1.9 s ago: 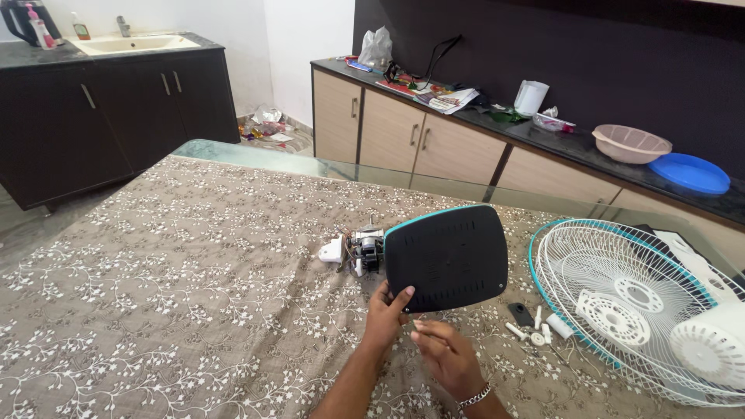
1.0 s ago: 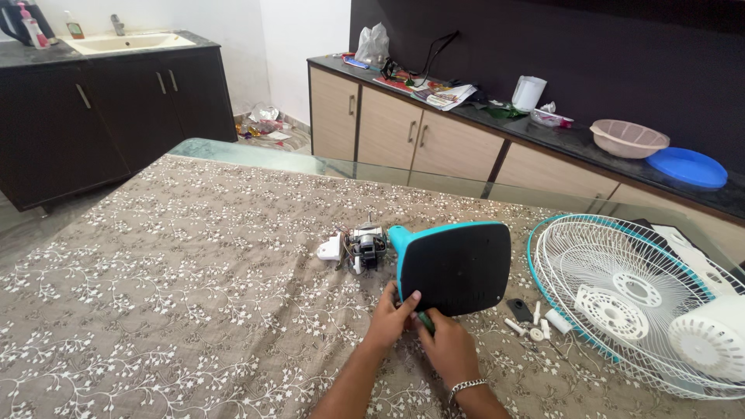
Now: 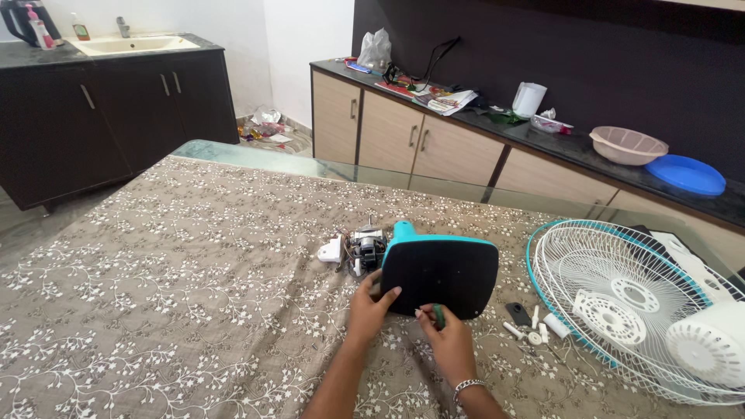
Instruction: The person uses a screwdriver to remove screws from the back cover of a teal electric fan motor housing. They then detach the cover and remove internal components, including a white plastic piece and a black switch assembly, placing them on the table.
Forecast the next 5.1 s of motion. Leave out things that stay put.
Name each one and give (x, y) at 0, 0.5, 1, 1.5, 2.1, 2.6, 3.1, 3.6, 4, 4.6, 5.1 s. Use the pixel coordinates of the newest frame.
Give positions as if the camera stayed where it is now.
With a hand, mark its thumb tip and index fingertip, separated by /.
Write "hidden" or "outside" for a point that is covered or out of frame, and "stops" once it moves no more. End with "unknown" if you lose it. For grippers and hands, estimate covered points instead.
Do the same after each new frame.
teal fan base housing: (413, 237) (413, 237) (413, 237) (413, 237) (432, 221) (419, 210) (416, 215) (411, 210) (424, 211) stops
black vented cover plate: (440, 278) (440, 278) (440, 278) (440, 278) (434, 268) (424, 259) (420, 261) (418, 258) (427, 261) stops
green-handled screwdriver: (439, 318) (447, 320) (452, 315) (517, 305) (490, 306) (489, 296) (511, 302) (486, 323) (503, 329) stops
small silver screw: (476, 312) (476, 312) (476, 312) (476, 312) (476, 312) (476, 312) (476, 312) (476, 312) (476, 312) (498, 290) (496, 294)
left hand: (398, 288)/(384, 271) (425, 318)/(426, 306) (320, 335)/(320, 330) (342, 305)/(339, 309) (417, 297)/(403, 295) (445, 296)/(436, 287) (453, 301)/(432, 287) (448, 297)/(437, 286) (459, 301)/(442, 285) stops
right hand: (417, 313)/(421, 314) (428, 314)/(422, 315) (434, 309)/(423, 310) (488, 301)/(510, 291) (474, 297)/(481, 289) (481, 293)/(478, 299) (523, 294)/(505, 292) (474, 323)/(478, 316) (486, 325)/(491, 315) stops

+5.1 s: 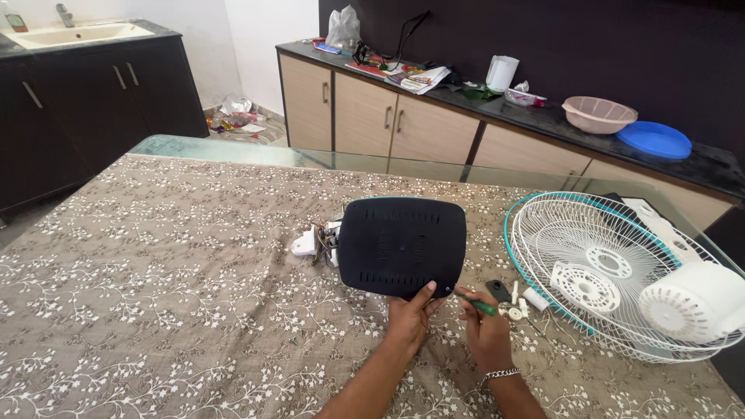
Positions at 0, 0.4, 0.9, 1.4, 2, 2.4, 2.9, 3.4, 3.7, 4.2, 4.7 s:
green-handled screwdriver: (477, 305) (469, 297) (469, 301) (462, 304) stops
right hand: (464, 304)/(469, 293) (459, 304)/(469, 288) (460, 304)/(468, 289) (453, 312)/(458, 305) (455, 315)/(453, 307) (458, 310)/(463, 297) (468, 309)/(472, 295) (463, 312)/(466, 298) (461, 312)/(466, 295) (465, 316)/(468, 302) (461, 311)/(463, 303)

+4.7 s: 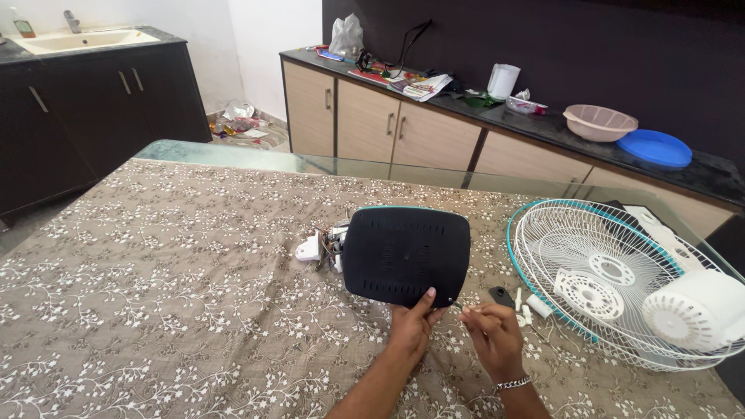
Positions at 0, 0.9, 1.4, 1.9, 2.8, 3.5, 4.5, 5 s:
teal fan base housing: (402, 206) (400, 207) (400, 205) (398, 210) (377, 231) (419, 235) (369, 247) (369, 247)
black vented cover plate: (406, 256) (406, 257) (409, 257) (413, 259) (422, 262) (454, 250) (422, 264) (422, 264)
green-handled screwdriver: (464, 310) (474, 314) (480, 301) (463, 313) (464, 314) (448, 317) (309, 347) (370, 310)
left hand: (432, 291)/(410, 280) (432, 291)/(410, 281) (433, 291)/(410, 282) (434, 295)/(432, 289) (413, 280)/(422, 288) (369, 266)/(359, 262) outside/(322, 370) (373, 416)/(382, 328)
right hand: (464, 317)/(466, 309) (467, 315)/(472, 295) (477, 308)/(482, 288) (446, 304)/(456, 317) (452, 308)/(457, 300) (434, 311)/(438, 307) (305, 350)/(293, 343) (358, 313)/(357, 310)

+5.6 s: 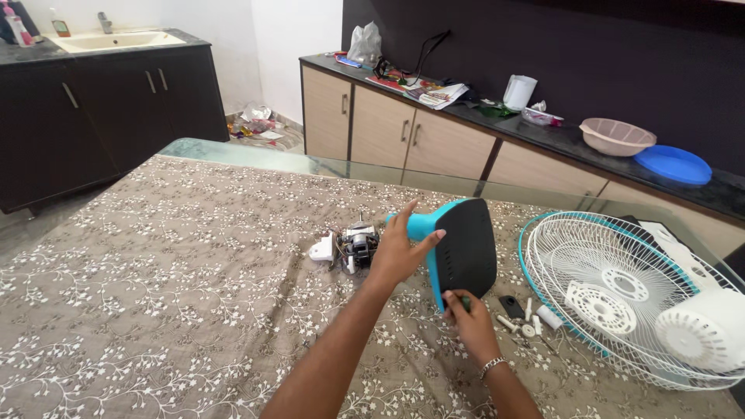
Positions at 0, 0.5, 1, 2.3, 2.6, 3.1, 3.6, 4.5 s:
teal fan base housing: (432, 233) (414, 223) (412, 241) (422, 239) (423, 237) (432, 242) (424, 279) (424, 279)
black vented cover plate: (466, 250) (451, 260) (432, 284) (443, 288) (444, 289) (450, 294) (435, 301) (414, 353)
green-handled screwdriver: (464, 305) (488, 308) (490, 304) (481, 215) (472, 202) (493, 213) (520, 248) (486, 340)
left hand: (442, 237)/(409, 202) (415, 246)/(404, 215) (407, 268)/(377, 243) (439, 266)/(438, 245) (440, 265)/(439, 245) (443, 274)/(438, 241) (428, 309)/(435, 267) (348, 323)/(351, 312)
right hand: (448, 294)/(442, 303) (470, 297)/(479, 296) (476, 296)/(484, 287) (486, 185)/(474, 186) (467, 193)/(461, 190) (490, 202)/(486, 204) (499, 240)/(502, 250) (480, 349)/(472, 335)

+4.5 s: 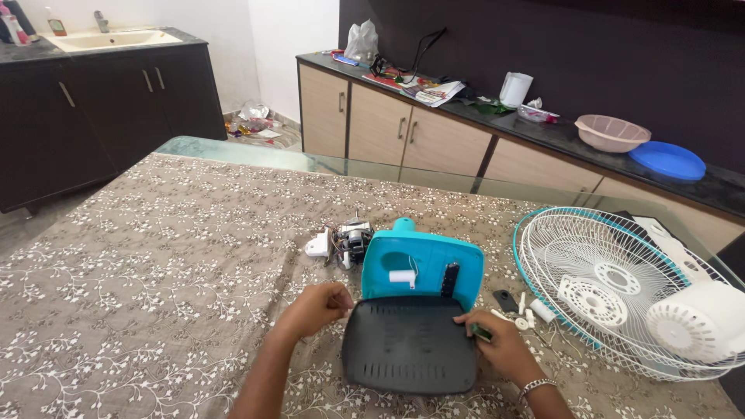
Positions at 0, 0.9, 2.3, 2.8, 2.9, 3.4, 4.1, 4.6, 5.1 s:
black vented cover plate: (410, 345) (391, 365) (388, 370) (388, 370) (391, 372) (390, 371) (300, 363) (261, 349) (229, 351)
green-handled screwdriver: (481, 333) (444, 340) (413, 353) (418, 352) (427, 350) (454, 337) (370, 368) (367, 362) (436, 306)
left hand: (345, 317)/(348, 306) (302, 356)/(313, 332) (308, 341)/(313, 336) (347, 336)/(351, 316) (346, 334)/(343, 313) (333, 351)/(329, 340) (277, 301)/(283, 298) (262, 287)/(270, 285) (245, 290)/(253, 286)
right hand: (475, 342)/(467, 328) (433, 348)/(432, 343) (401, 363)/(405, 352) (404, 358)/(411, 351) (413, 354)/(419, 350) (439, 343)/(450, 334) (357, 382)/(368, 374) (352, 378)/(365, 367) (422, 306)/(431, 304)

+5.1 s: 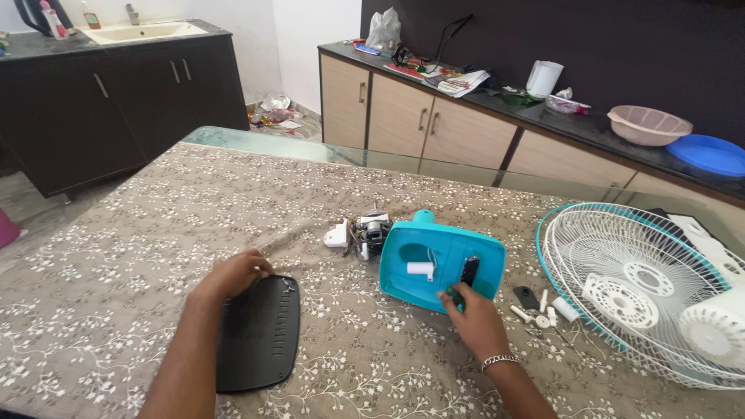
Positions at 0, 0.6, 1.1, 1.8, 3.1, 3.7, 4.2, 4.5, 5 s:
green-handled screwdriver: (455, 297) (473, 299) (461, 280) (447, 310) (440, 318) (439, 319) (441, 321) (445, 316) (449, 291)
left hand: (266, 275)/(274, 272) (425, 284)/(404, 242) (420, 283)/(395, 249) (429, 283)/(427, 266) (431, 284)/(431, 274) (428, 282)/(431, 267) (431, 284)/(432, 271) (432, 280)/(431, 271) (422, 276)/(423, 254)
right hand: (441, 296)/(450, 295) (457, 295)/(457, 291) (469, 283)/(474, 289) (455, 300)/(438, 292) (445, 303)/(428, 301) (443, 304)/(427, 303) (442, 302)/(426, 301) (443, 298)/(436, 297) (452, 293)/(452, 293)

